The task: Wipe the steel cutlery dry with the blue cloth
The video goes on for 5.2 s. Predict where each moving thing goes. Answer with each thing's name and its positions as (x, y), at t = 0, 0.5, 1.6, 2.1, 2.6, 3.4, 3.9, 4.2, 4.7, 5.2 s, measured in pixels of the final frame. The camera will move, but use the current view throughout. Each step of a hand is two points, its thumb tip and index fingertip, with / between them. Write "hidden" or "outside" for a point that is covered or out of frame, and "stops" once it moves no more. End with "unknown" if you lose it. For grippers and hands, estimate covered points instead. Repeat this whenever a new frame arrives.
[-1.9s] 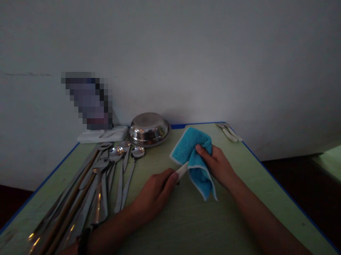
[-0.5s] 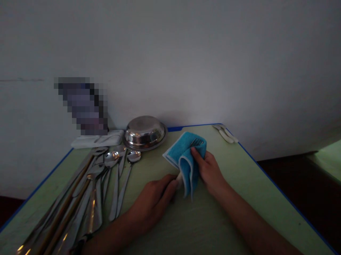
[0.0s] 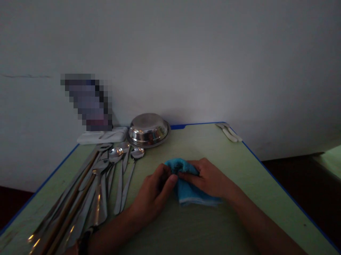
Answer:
blue cloth: (188, 184) (202, 190) (195, 189) (201, 181) (199, 181) (192, 182) (191, 179) (189, 184) (189, 183) (195, 167)
white-handled steel fork: (176, 171) (184, 173) (181, 176) (182, 169) (182, 170) (178, 168) (173, 167) (170, 165) (166, 167) (155, 157)
left hand: (174, 176)/(171, 182) (170, 170)/(167, 183) (176, 175)/(173, 187) (169, 163)/(169, 175) (169, 165)/(168, 180) (170, 166)/(170, 176) (165, 162)/(165, 175) (165, 162)/(166, 160) (172, 171)/(166, 164) (159, 157)/(165, 156)
right hand: (180, 175)/(183, 182) (191, 183)/(192, 185) (184, 180)/(188, 183) (190, 178)/(193, 177) (188, 175)/(195, 177) (181, 174)/(186, 176) (182, 176)/(183, 174) (179, 176)/(186, 180) (181, 173)/(183, 178) (192, 155)/(197, 165)

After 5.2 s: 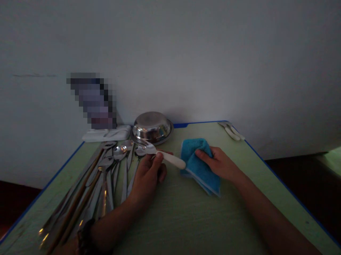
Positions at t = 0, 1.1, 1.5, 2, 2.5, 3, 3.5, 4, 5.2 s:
blue cloth: (199, 164) (192, 158) (193, 156) (194, 158) (193, 158) (194, 161) (193, 159) (193, 158) (193, 161)
white-handled steel fork: (160, 154) (180, 170) (182, 165) stops
left hand: (164, 154)/(170, 153) (182, 175)/(176, 175) (180, 174)/(175, 173) (181, 174)/(180, 163) (181, 175)/(183, 155) (181, 174)/(184, 161) (181, 174)/(181, 159) (181, 175)/(181, 159) (180, 176)/(184, 159)
right hand: (196, 152)/(201, 162) (190, 156)/(188, 155) (192, 152)/(190, 151) (190, 154)/(191, 152) (190, 155)/(189, 152) (191, 153)/(192, 159) (189, 156)/(190, 154) (193, 150)/(192, 158) (189, 157)/(189, 156)

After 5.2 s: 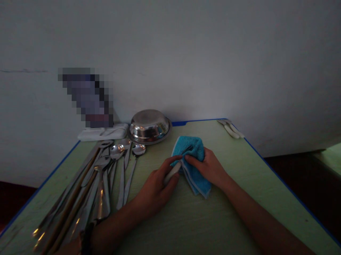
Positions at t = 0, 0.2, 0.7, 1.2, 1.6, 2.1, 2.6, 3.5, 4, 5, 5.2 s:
blue cloth: (191, 160) (191, 160) (191, 160) (192, 161) (192, 161) (191, 161) (192, 162) (192, 162) (195, 165) (195, 159) (200, 151)
white-handled steel fork: (178, 165) (178, 165) (178, 165) (178, 166) (178, 166) (178, 166) (178, 166) (178, 167) (179, 167) (180, 169) (185, 161)
left hand: (178, 175)/(181, 158) (178, 175)/(181, 158) (178, 175)/(181, 160) (178, 175)/(182, 161) (178, 174)/(182, 161) (178, 175)/(183, 163) (179, 175)/(181, 165) (179, 175)/(181, 166) (179, 176)/(180, 166) (180, 174)/(175, 166) (181, 174)/(180, 173)
right hand: (187, 156)/(187, 155) (186, 157)/(187, 155) (186, 155)/(187, 157) (186, 156)/(187, 157) (186, 156)/(187, 157) (188, 153)/(187, 156) (189, 154)/(188, 157) (187, 155)/(187, 156) (192, 162)/(185, 158) (192, 162)/(188, 155) (198, 149)/(195, 145)

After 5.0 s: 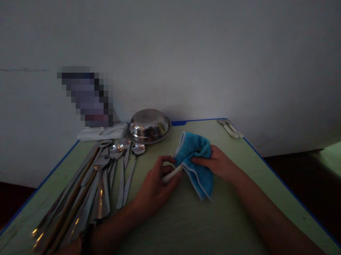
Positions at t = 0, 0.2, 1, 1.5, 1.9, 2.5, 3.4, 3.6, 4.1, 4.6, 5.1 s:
blue cloth: (195, 159) (199, 151) (204, 143) (205, 140) (191, 156) (193, 156) (192, 156) (192, 157) (191, 156) (191, 158) (191, 160)
white-handled steel fork: (180, 169) (185, 160) (192, 169) (173, 148) (182, 173) (185, 162) (185, 164) (184, 164) (184, 165) (182, 175) (180, 175)
left hand: (180, 174)/(175, 165) (181, 173)/(179, 173) (188, 189)/(184, 196) (171, 168)/(171, 182) (185, 182)/(183, 190) (182, 178)/(179, 185) (183, 180)/(183, 184) (183, 179)/(185, 180) (184, 181)/(183, 185) (186, 185)/(182, 191) (185, 183)/(183, 191)
right hand: (192, 161)/(188, 154) (197, 148)/(195, 144) (210, 135)/(202, 140) (222, 129)/(209, 128) (194, 147)/(189, 149) (197, 158)/(194, 151) (197, 152)/(195, 151) (192, 151)/(189, 150) (192, 149)/(192, 152) (192, 147)/(193, 157) (192, 148)/(191, 154)

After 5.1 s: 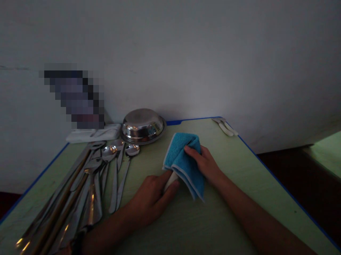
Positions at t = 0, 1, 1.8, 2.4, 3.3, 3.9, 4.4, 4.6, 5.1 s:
right hand: (186, 148)/(185, 154) (184, 150)/(183, 152) (184, 151)/(182, 152) (183, 151)/(183, 153) (183, 151)/(183, 153) (183, 151)/(183, 154) (187, 146)/(185, 154) (193, 142)/(189, 153) (184, 148)/(183, 147)

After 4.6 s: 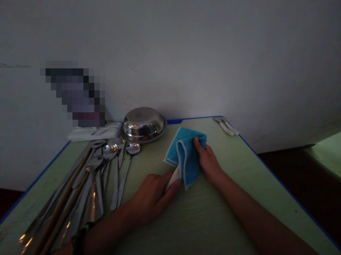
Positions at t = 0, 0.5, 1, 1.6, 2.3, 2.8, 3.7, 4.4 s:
blue cloth: (185, 152) (183, 156) (185, 152) (186, 145) (181, 121) (173, 129) (187, 144) (176, 139)
white-handled steel fork: (176, 173) (175, 173) (175, 172) (172, 168) (140, 104) (129, 113) (126, 102) (133, 112)
left hand: (181, 183)/(176, 193) (181, 182)/(178, 188) (180, 182)/(177, 188) (175, 177)/(174, 188) (123, 113)/(135, 106) (101, 125)/(125, 110) (111, 90)/(100, 102) (127, 99)/(123, 110)
right hand: (193, 141)/(190, 152) (185, 147)/(183, 146) (191, 143)/(186, 150) (188, 140)/(183, 141) (176, 113)/(173, 113) (171, 122)/(163, 124) (170, 125)/(162, 126) (155, 130)/(149, 118)

